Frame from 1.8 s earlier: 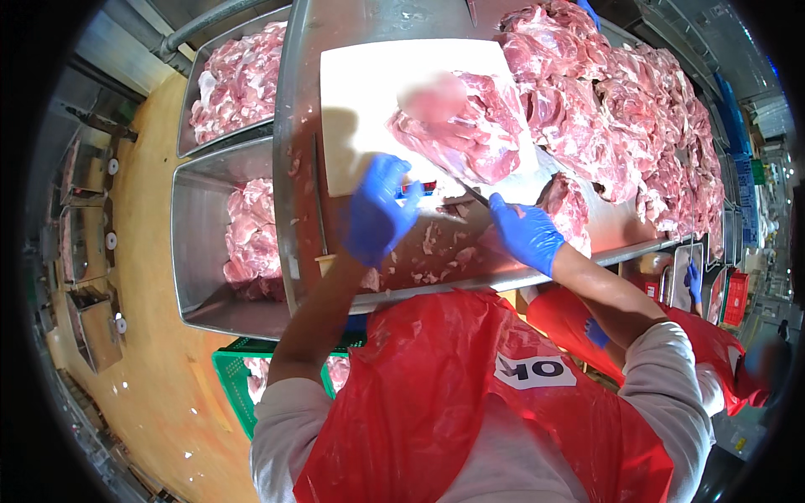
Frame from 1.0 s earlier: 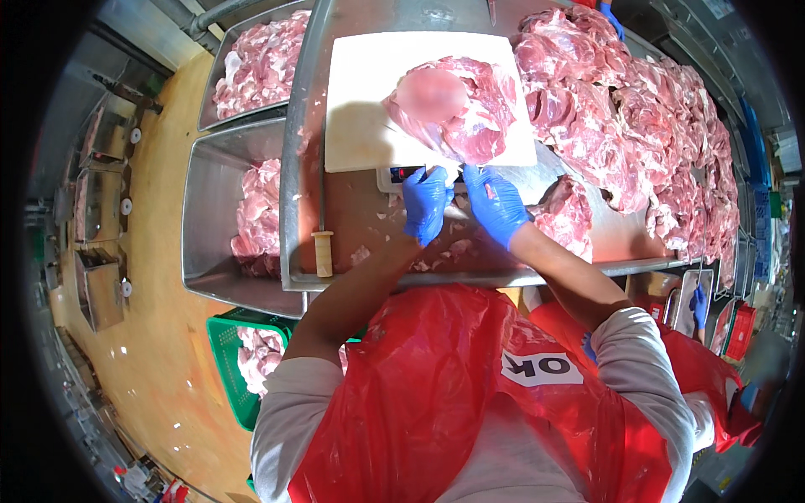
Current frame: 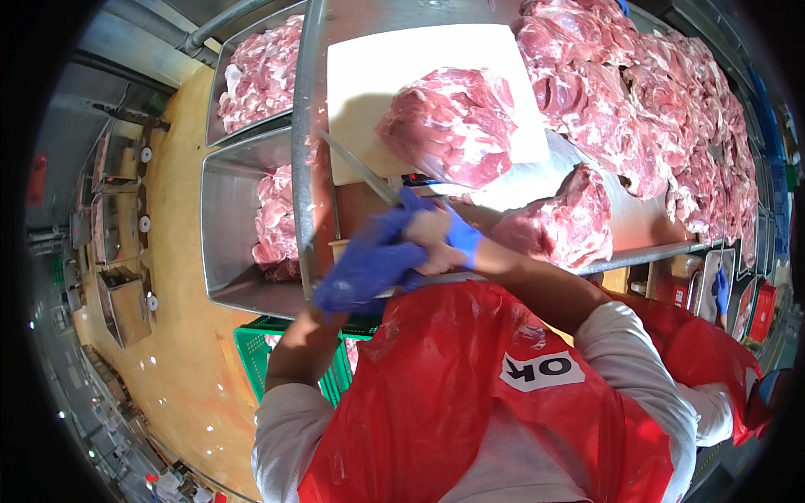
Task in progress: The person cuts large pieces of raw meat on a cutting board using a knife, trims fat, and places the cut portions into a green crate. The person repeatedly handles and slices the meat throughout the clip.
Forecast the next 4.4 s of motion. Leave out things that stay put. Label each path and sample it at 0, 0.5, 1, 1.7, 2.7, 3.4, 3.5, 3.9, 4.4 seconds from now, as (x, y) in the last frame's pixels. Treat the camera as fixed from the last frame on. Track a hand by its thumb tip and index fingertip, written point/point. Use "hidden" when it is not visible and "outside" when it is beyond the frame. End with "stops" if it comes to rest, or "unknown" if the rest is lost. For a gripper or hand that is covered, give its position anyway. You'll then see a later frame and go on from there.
long knife with black handle: (384, 191) (538, 142) (529, 91) (418, 130) (443, 155) (538, 202) (554, 177) (588, 179) (528, 153)
rounded chunk of raw meat: (449, 126) (449, 126) (440, 104) (449, 96) stops
pink and white meat trimming: hidden hidden hidden (411, 142) (407, 142) (281, 112) (234, 58) hidden hidden
left hand: (421, 256)/(437, 239) (233, 45)/(237, 39) (412, 145)/(397, 128) (406, 152)/(400, 149) (389, 149)/(381, 159) (241, 114)/(242, 121) (190, 65)/(194, 65) (399, 67)/(393, 27) (422, 103)/(422, 91)
right hand: (412, 229)/(402, 221) (526, 169)/(515, 172) (517, 101)/(509, 99) (444, 157)/(444, 144) (465, 185)/(466, 171) (553, 235)/(557, 217) (556, 219)/(564, 207) (575, 202)/(575, 199) (521, 179)/(517, 186)

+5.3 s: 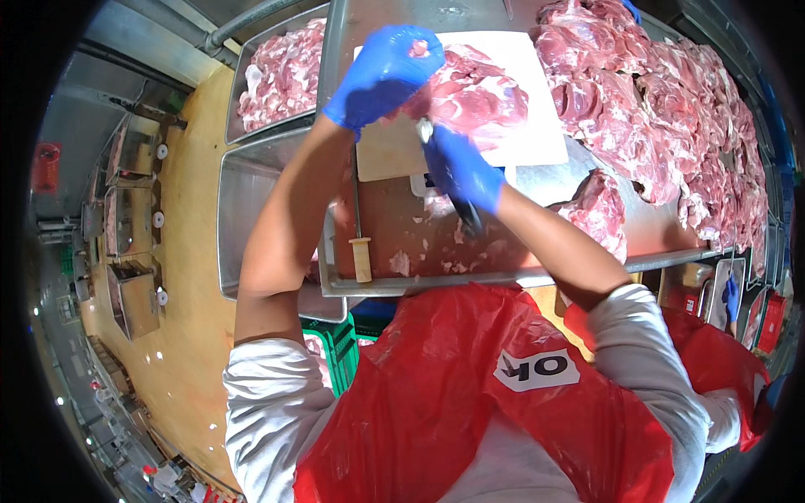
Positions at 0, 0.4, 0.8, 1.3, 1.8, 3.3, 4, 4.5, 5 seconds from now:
long knife with black handle: (426, 132) (578, 129) (623, 147) (556, 72) (504, 110) (526, 136) (531, 104) (500, 45) (487, 140)
rounded chunk of raw meat: (472, 94) (472, 94) (472, 94) (473, 88) (458, 92) (458, 102) (443, 106) (435, 97) (410, 151)
small red meat trimming: (416, 75) (298, 233) (253, 103) hidden hidden hidden hidden hidden hidden
left hand: (434, 62)/(423, 80) (308, 201)/(315, 189) (219, 85)/(227, 72) (523, 111)/(505, 79) (449, 98)/(413, 74) (431, 95)/(422, 74) (416, 124)/(400, 116) (392, 114)/(370, 86) (382, 182)/(350, 157)
right hand: (425, 147)/(424, 148) (572, 151)/(568, 161) (616, 158)/(611, 168) (552, 85)/(539, 88) (510, 132)/(516, 131) (532, 164)/(539, 161) (543, 125)/(555, 132) (498, 49)/(494, 65) (477, 117)/(467, 114)

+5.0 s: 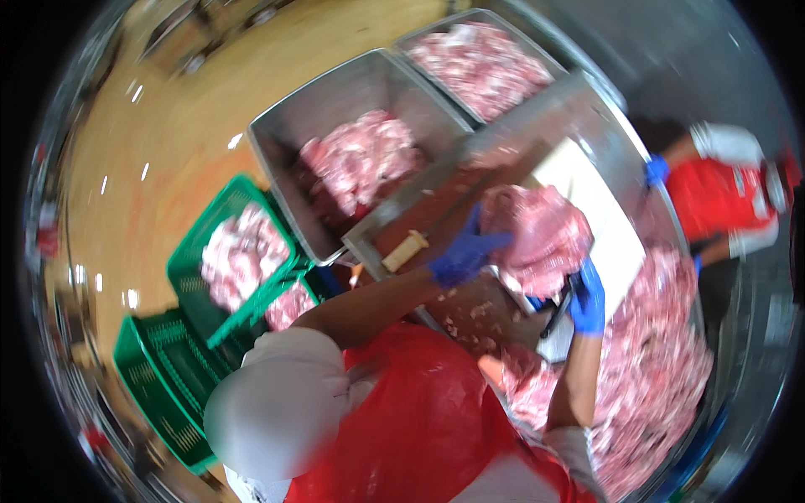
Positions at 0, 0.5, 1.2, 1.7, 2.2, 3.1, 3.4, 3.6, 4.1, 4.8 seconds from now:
long knife with black handle: (572, 284) (500, 117) (565, 447) (542, 419) (567, 372) (637, 282) (656, 325) (652, 362) (640, 376) (645, 243)
rounded chunk of raw meat: (536, 239) (381, 104) hidden hidden hidden hidden hidden hidden hidden hidden
tapered chunk of raw meat: (528, 387) (528, 387) (537, 369) (540, 369) (532, 363) (598, 257) (586, 236) (586, 236) (586, 236) (587, 246)
left hand: (511, 240)/(504, 195) (296, 106)/(282, 95) (503, 320)/(514, 303) (512, 366)/(549, 339) (519, 345)/(527, 331) (621, 215)/(620, 222) (513, 93)/(507, 83) (490, 34)/(484, 29) (560, 101)/(552, 84) (545, 216)/(576, 193)
right hand: (584, 268)/(580, 258) (501, 132)/(489, 124) (558, 451)/(552, 441) (535, 422)/(530, 417) (563, 379)/(556, 379) (635, 284)/(627, 280) (658, 325)/(650, 314) (652, 364)/(643, 355) (640, 377)/(631, 374) (645, 257)/(635, 256)

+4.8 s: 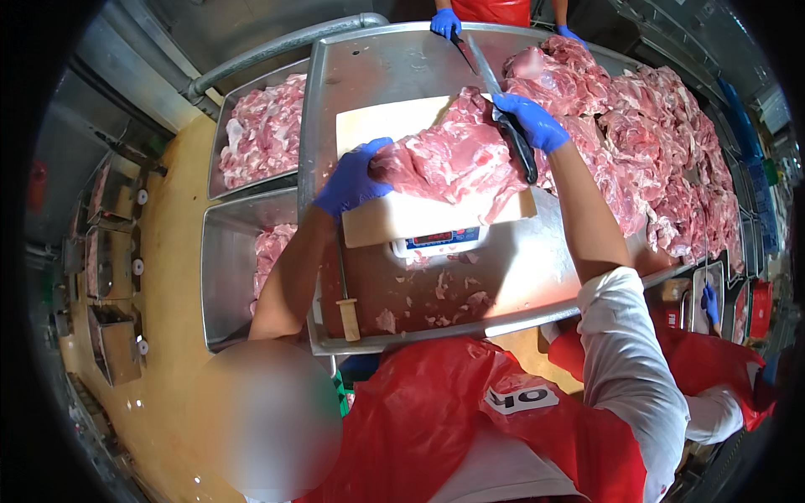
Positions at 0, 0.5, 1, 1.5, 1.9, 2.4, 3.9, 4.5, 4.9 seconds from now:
long knife with black handle: (493, 93) (450, 90) (543, 105) (491, 82) (553, 185) (523, 151) (545, 203) (505, 192) (490, 195)
tapered chunk of raw meat: (453, 157) (448, 157) (445, 156) (453, 155) (452, 159) (445, 146) (448, 151) (455, 152) (436, 140)
small pink meat trimming: hidden hidden hidden hidden hidden (392, 180) (250, 112) hidden hidden
left hand: (394, 183)/(394, 139) (396, 191)/(395, 145) (378, 202)/(379, 146) (459, 245)/(444, 202) (393, 198)/(390, 164) (405, 182)/(398, 168) (221, 109)/(228, 104) (417, 140)/(410, 121) (418, 195)/(408, 159)
right hand: (507, 102)/(500, 111) (454, 96)/(458, 112) (536, 114)/(529, 116) (492, 93)/(487, 97) (548, 189)/(536, 186) (508, 170)/(506, 179) (534, 233)/(540, 225) (492, 204)/(489, 208) (495, 214)/(501, 214)

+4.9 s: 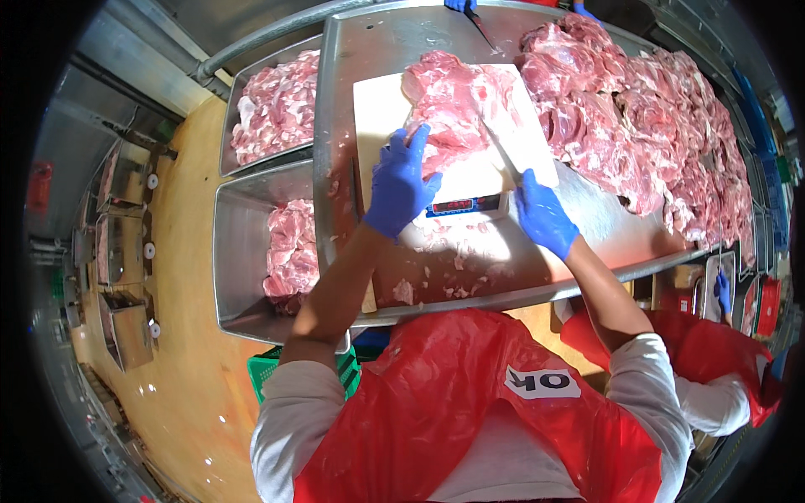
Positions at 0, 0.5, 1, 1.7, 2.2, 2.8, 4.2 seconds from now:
long knife with black handle: (511, 167) (464, 165) (480, 169) (470, 178) (474, 210) (610, 190) (521, 136)
tapered chunk of raw meat: (455, 111) (451, 109) (455, 109) (455, 123) (455, 123) (455, 123) (461, 129)
thick pink meat slice: hidden (430, 163) (427, 159) (417, 186) (345, 119) (260, 59) hidden
left hand: (438, 166)/(428, 130) (427, 172)/(423, 143) (424, 177)/(416, 148) (408, 206)/(404, 184) (335, 150)/(308, 132) (285, 60)/(249, 22) (417, 114)/(423, 98)
right hand: (516, 187)/(522, 187) (485, 194)/(492, 181) (505, 188)/(508, 181) (489, 200)/(492, 198) (498, 242)/(498, 224) (602, 205)/(600, 216) (514, 141)/(506, 145)

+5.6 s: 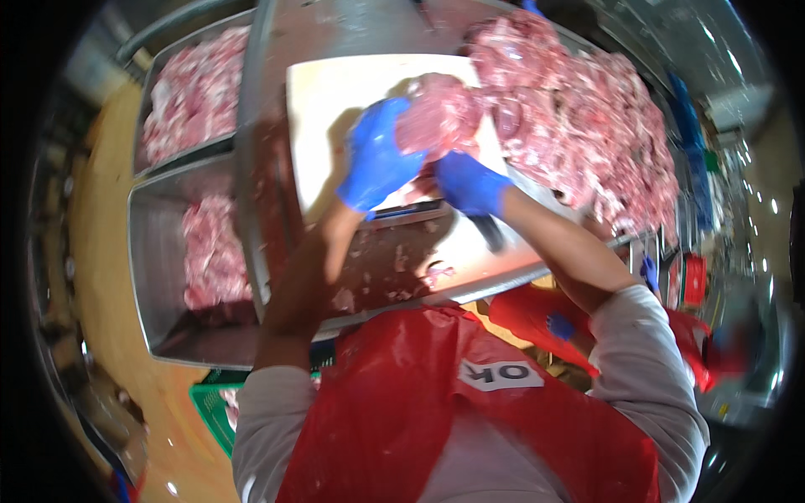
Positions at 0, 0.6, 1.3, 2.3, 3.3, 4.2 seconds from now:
long knife with black handle: (447, 176) (490, 111) (460, 172) (459, 175) (564, 253) (590, 176)
tapered chunk of raw meat: (438, 123) (429, 106) (513, 52) (393, 95) hidden hidden
large flat slab of raw meat: (547, 138) (547, 138) (547, 138) (547, 138) (548, 139) (512, 172)
left hand: (422, 140)/(407, 105) (409, 83)/(418, 49) (523, 40)/outside (386, 115)/(406, 53) (555, 145)/(556, 115) (505, 211)/(485, 162)
right hand: (437, 188)/(424, 181) (493, 128)/(495, 133) (459, 177)/(444, 178) (460, 192)/(454, 200) (558, 257)/(553, 263) (588, 180)/(583, 181)

